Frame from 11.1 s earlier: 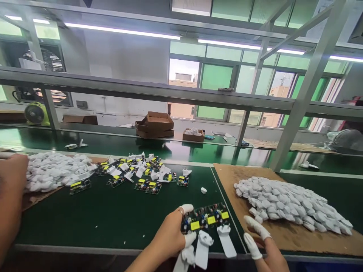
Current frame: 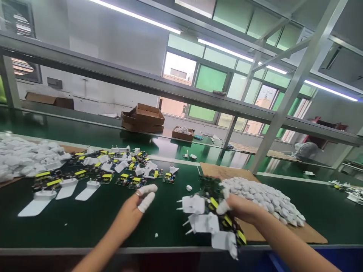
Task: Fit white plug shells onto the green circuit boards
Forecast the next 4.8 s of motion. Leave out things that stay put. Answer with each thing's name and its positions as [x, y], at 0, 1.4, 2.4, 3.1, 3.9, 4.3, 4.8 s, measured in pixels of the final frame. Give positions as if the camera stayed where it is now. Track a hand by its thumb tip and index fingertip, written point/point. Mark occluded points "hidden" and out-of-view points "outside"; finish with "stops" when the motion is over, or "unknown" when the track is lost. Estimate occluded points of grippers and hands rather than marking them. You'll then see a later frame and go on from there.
green circuit board strip with white plugs: [217, 208] [141, 218] [139, 210] [103, 200] [112, 185] stops
green circuit board strip with white plugs: [227, 222] [178, 194] [178, 194] [178, 194] [182, 196] [185, 186] [154, 184]
left hand: [152, 192]/[153, 188] [131, 216]/[140, 209] [91, 220]/[102, 233] [116, 210]/[120, 200] [162, 204]/[163, 210] [172, 195]/[172, 187] [143, 192]/[141, 188]
right hand: [213, 211]/[213, 217] [170, 193]/[166, 191] [154, 195]/[145, 199] [165, 185]/[164, 183] [204, 203]/[204, 210] [205, 194]/[206, 189] [170, 192]/[175, 187]

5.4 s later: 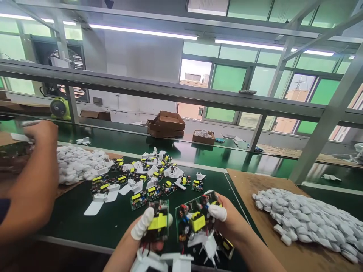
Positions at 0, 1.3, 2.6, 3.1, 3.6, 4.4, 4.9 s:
green circuit board strip with white plugs: [192, 218] [159, 198] [155, 199] stops
green circuit board strip with white plugs: [222, 244] [222, 244] [222, 244] [222, 244] [222, 244] [222, 244] [208, 219]
left hand: [159, 207]/[160, 217] [132, 195]/[133, 203] [131, 211]/[130, 202] unknown
right hand: [207, 209]/[202, 203] [159, 204]/[167, 200] [177, 181]/[174, 180] [166, 162]/[167, 159] [178, 163]/[179, 162] [218, 214]/[223, 212] [216, 228]/[214, 204]

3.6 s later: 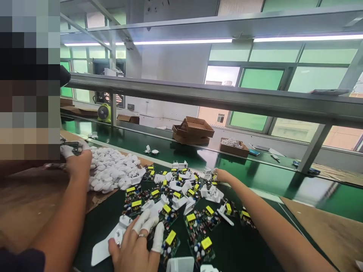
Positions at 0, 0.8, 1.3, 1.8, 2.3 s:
left hand: [148, 233]/[148, 225] outside outside outside/[237, 266] unknown
right hand: [213, 177]/[214, 175] outside outside outside outside

